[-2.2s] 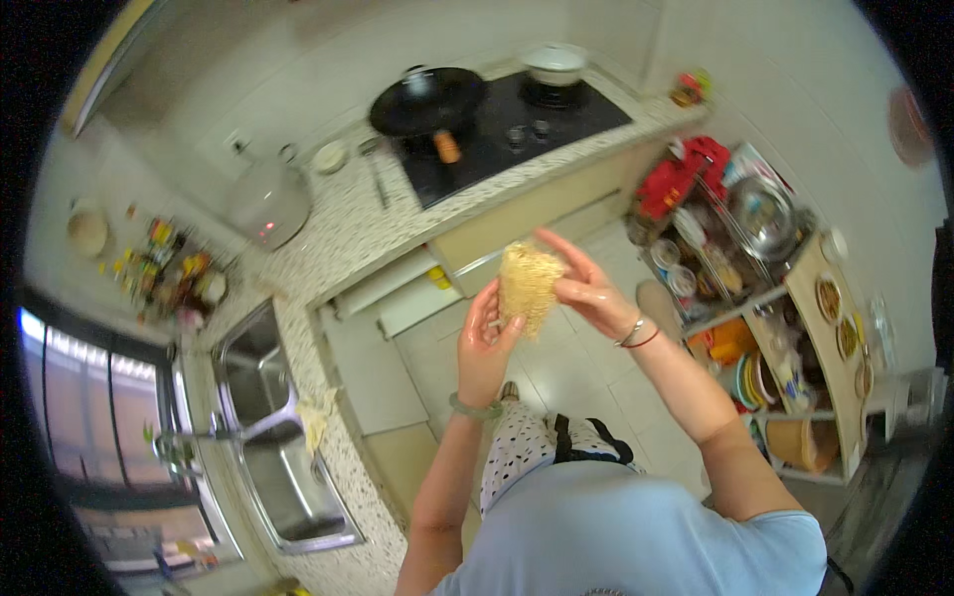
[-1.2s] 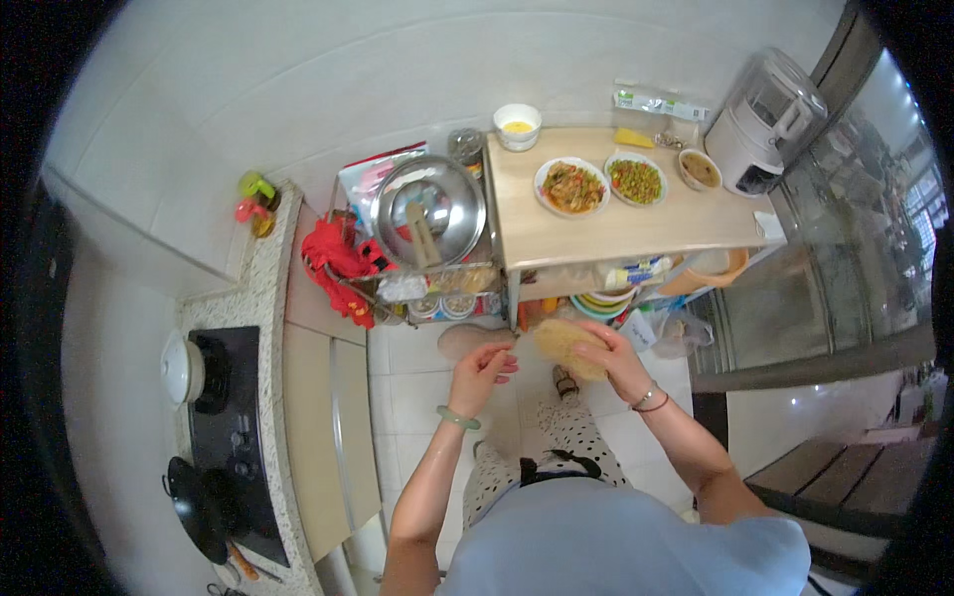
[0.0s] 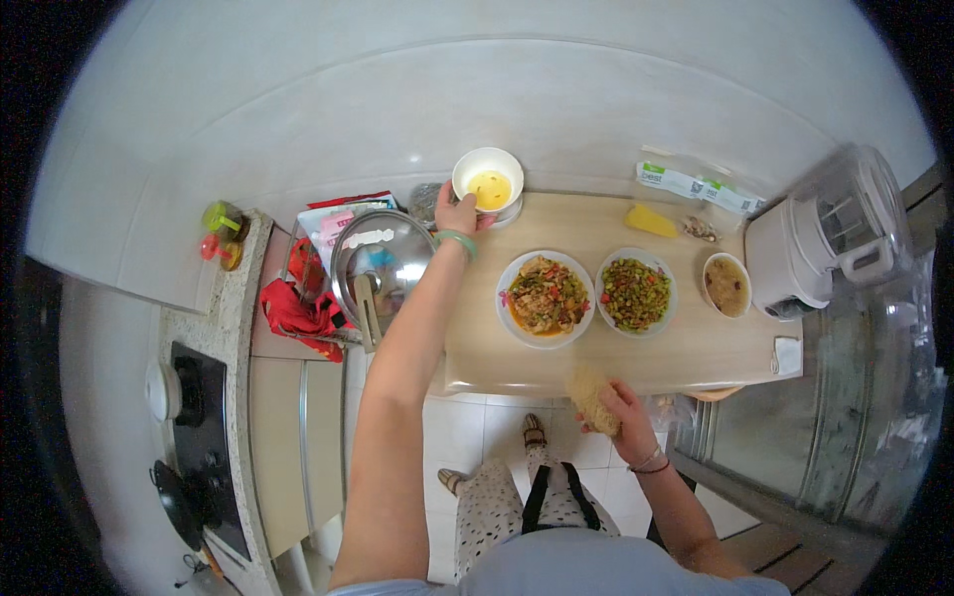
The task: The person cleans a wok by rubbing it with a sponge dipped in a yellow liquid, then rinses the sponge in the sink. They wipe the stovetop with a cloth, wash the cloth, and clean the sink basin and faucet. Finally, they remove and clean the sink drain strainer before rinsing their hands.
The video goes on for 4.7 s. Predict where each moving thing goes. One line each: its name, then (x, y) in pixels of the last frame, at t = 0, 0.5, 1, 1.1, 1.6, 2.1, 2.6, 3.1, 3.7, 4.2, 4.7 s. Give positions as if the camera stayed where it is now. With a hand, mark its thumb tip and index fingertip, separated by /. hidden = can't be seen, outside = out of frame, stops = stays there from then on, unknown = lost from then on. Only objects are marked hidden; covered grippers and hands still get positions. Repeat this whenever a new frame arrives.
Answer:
tan loofah sponge: (593, 399) (431, 383) (218, 557) (215, 572) (209, 584) (180, 561) (163, 534) (178, 498) (203, 502) (205, 503) (201, 510)
white bowl of yellow liquid: (487, 180) (388, 360) (235, 552) (226, 567) (207, 586) (180, 566) (174, 550) (191, 553) stops
left hand: (471, 197)/(452, 179) (368, 392)/(354, 361) (243, 570)/(236, 552) (236, 582)/(230, 566) (217, 595)/(216, 586) (188, 573)/(189, 569) (180, 558)/(184, 553) (197, 566)/(199, 561) stops
right hand: (606, 392)/(594, 380) (441, 391)/(426, 358) (222, 556)/(207, 551) (217, 571)/(206, 568) (205, 578)/(202, 581) (175, 556)/(175, 558) (160, 535)/(161, 532) (180, 499)/(174, 495) (204, 499)/(199, 501) (205, 501)/(201, 499) (202, 509)/(199, 508)

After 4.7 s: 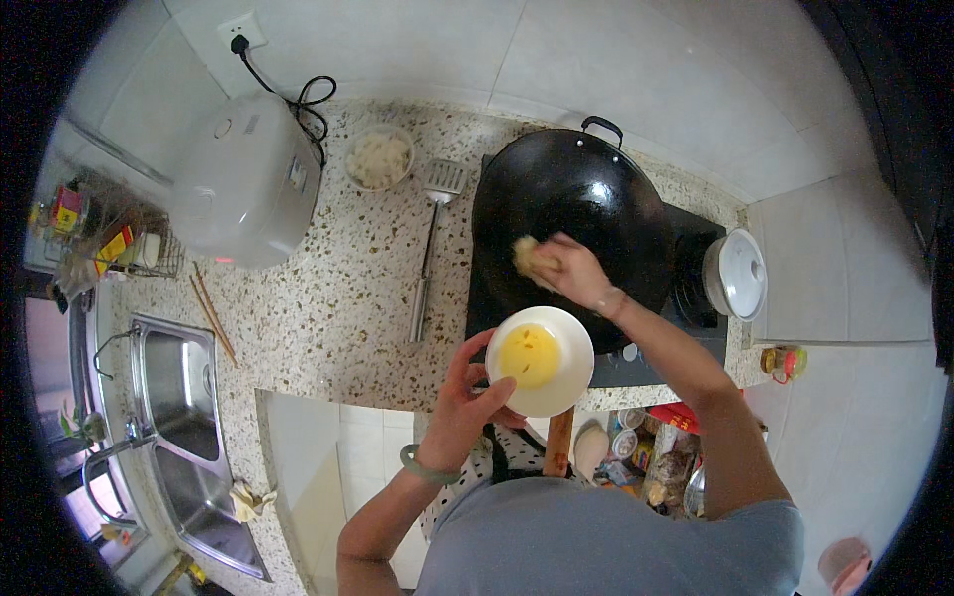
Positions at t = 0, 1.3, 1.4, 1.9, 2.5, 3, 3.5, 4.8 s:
tan loofah sponge: (532, 259) (511, 211) (545, 163) (558, 253) (618, 227) (495, 225) (560, 158) (617, 198)
white bowl of yellow liquid: (540, 361) (539, 362) (542, 362) (545, 363) (541, 364) (536, 368) (565, 389) (576, 394)
left hand: (509, 382)/(490, 334) (511, 382)/(490, 335) (511, 384)/(491, 335) (516, 383)/(498, 338) (506, 374)/(491, 337) (502, 376)/(488, 338) (535, 403)/(520, 364) (546, 408)/(532, 364)
right hand: (539, 270)/(535, 253) (538, 224)/(522, 210) (570, 181)/(557, 165) (584, 260)/(569, 248) (627, 242)/(624, 215) (506, 240)/(495, 212) (577, 173)/(557, 163) (638, 207)/(621, 195)

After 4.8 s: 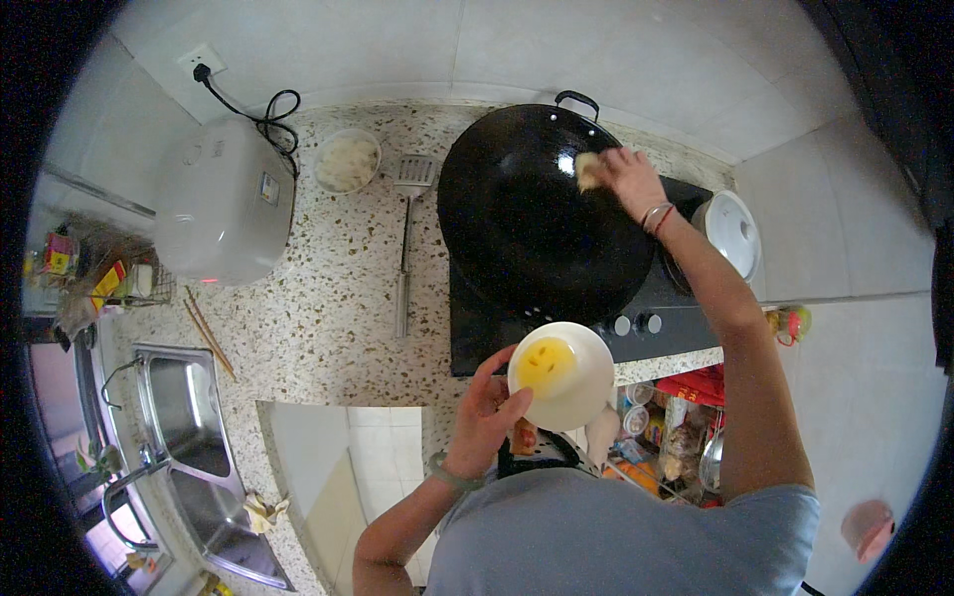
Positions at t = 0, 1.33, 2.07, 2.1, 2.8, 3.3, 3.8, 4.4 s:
tan loofah sponge: (590, 171) (561, 296) (506, 249) (525, 229) (292, 396) (620, 191) (486, 189) (277, 372)
white bowl of yellow liquid: (560, 375) (569, 380) (495, 436) (486, 442) (347, 522) (372, 471) (407, 434) (322, 483)
black wok with wooden handle: (547, 215) (542, 215) (551, 226) (551, 226) (551, 226) (558, 200) (548, 213) (525, 183)
left hand: (529, 393)/(513, 349) (536, 394)/(524, 351) (458, 460)/(439, 417) (448, 467)/(429, 425) (338, 550)/(320, 519) (350, 497)/(338, 461) (384, 464)/(370, 423) (316, 517)/(301, 486)
right hand: (613, 178)/(594, 168) (573, 298)/(550, 286) (527, 246)/(517, 222) (535, 227)/(530, 201) (294, 395)/(277, 362) (623, 188)/(633, 172) (494, 188)/(492, 171) (277, 355)/(265, 347)

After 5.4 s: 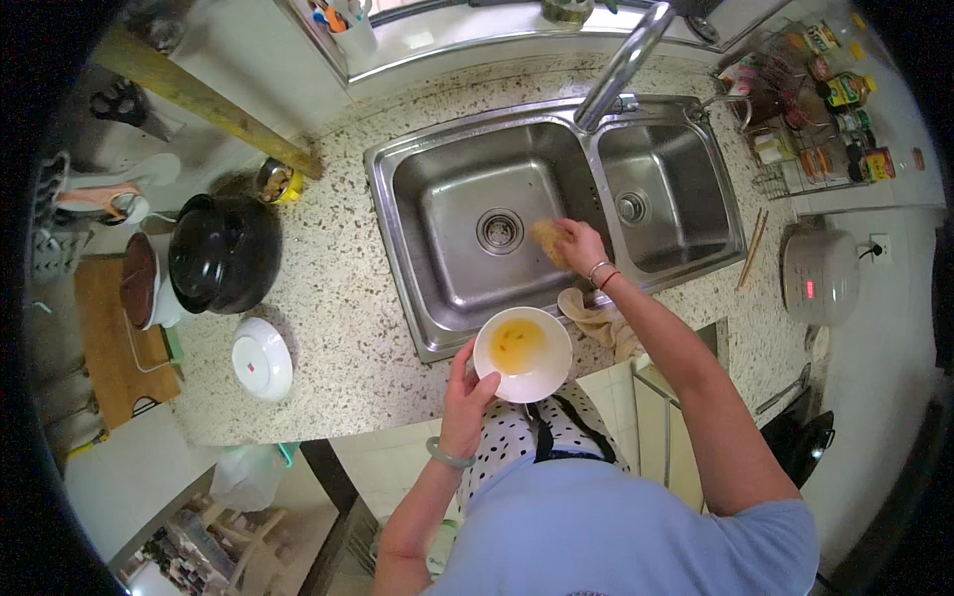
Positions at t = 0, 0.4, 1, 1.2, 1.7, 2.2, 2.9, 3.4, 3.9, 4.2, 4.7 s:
tan loofah sponge: (552, 241) (538, 190) (527, 228) (556, 240) (525, 283) (477, 263) (530, 192) (521, 207) (496, 247) (442, 188) (529, 217)
white bowl of yellow liquid: (523, 355) (509, 335) (491, 336) (493, 333) (484, 335) (492, 330) (482, 330) (485, 324) stops
left hand: (498, 377)/(478, 340) (485, 354)/(466, 324) (465, 350)/(451, 326) (466, 349)/(453, 323) (460, 350)/(445, 324) (467, 346)/(453, 321) (456, 348)/(443, 321) (458, 339)/(447, 315) stops
right hand: (557, 242)/(556, 223) (544, 192)/(541, 176) (537, 234)/(530, 221) (554, 252)/(559, 232) (532, 282)/(519, 272) (485, 267)/(478, 253) (534, 198)/(527, 184) (526, 209)/(520, 199) (498, 245)/(494, 233) (453, 189)/(448, 178) (538, 220)/(531, 215)

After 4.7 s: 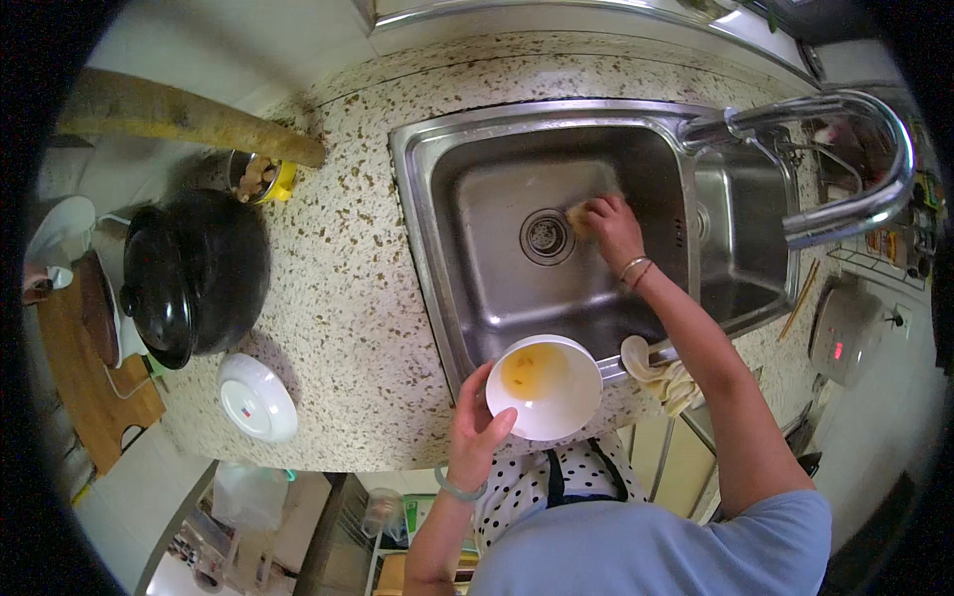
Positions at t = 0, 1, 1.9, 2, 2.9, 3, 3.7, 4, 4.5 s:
white bowl of yellow liquid: (544, 387) (581, 432) (560, 443) (563, 441) (593, 424) (600, 422) (608, 416) (632, 427) (663, 432)
pale yellow cloth: (660, 375) (660, 375) (660, 375) (660, 375) (660, 375) (660, 375) (657, 370) (679, 352) (631, 381)
left hand: (514, 413)/(491, 363) (525, 448)/(496, 383) (505, 448)/(480, 381) (511, 446)/(485, 379) (534, 430)/(509, 364) (537, 427)/(515, 360) (545, 417)/(524, 357) (573, 425)/(553, 367) (607, 431)/(599, 378)
right hand: (593, 226)/(585, 217) (724, 154)/(699, 161) (639, 179)/(607, 176) (653, 181)/(621, 175) (746, 164)/(742, 155) (754, 149)/(751, 139) (672, 364)/(669, 341) (707, 363)/(715, 343) (579, 378)/(585, 364)

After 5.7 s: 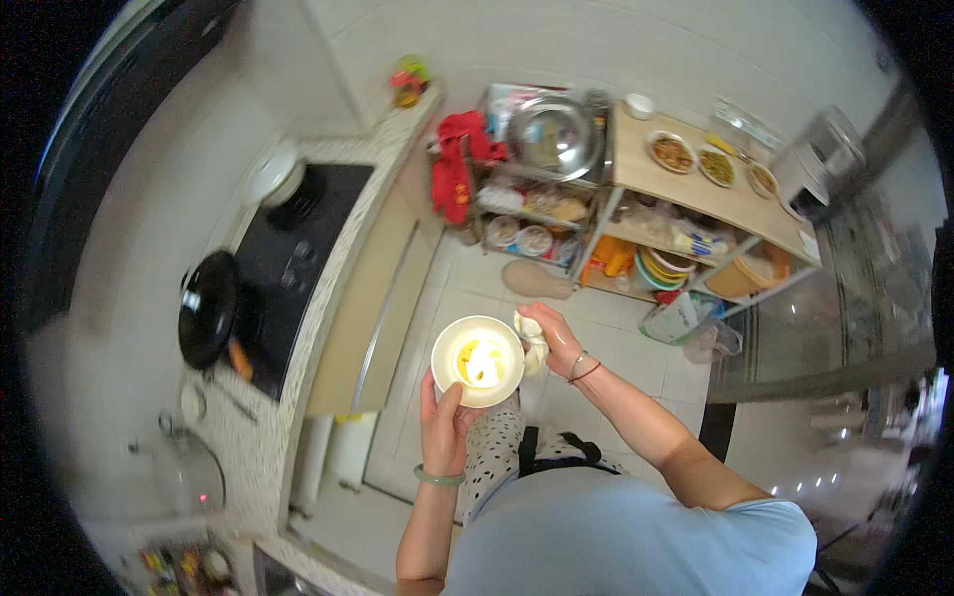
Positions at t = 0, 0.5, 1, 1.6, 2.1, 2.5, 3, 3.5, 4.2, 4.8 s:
white bowl of yellow liquid: (477, 361) (650, 173) (658, 103) (642, 100) (650, 91) (650, 91) (650, 91) hidden hidden hidden
pale yellow cloth: (532, 343) (684, 279) (688, 191) (685, 185) (638, 132) (584, 194) (387, 232) (306, 226) (259, 262) (243, 231)
left hand: (458, 384)/(447, 362) (617, 198)/(608, 186) (636, 116)/(629, 112) (617, 112)/(611, 112) (609, 128)/(606, 132) (560, 208)/(548, 230) (367, 269)/(366, 268) (335, 250)/(327, 249) (277, 278)/(289, 273) (266, 298)/(278, 285)
right hand: (524, 308)/(526, 314) (689, 257)/(680, 264) (684, 194)/(673, 195) (675, 194)/(669, 198) (635, 155)/(633, 138) (582, 193)/(577, 198) (413, 204)/(406, 197) (300, 198)/(295, 213) (279, 278)/(269, 279) (240, 255)/(234, 243)

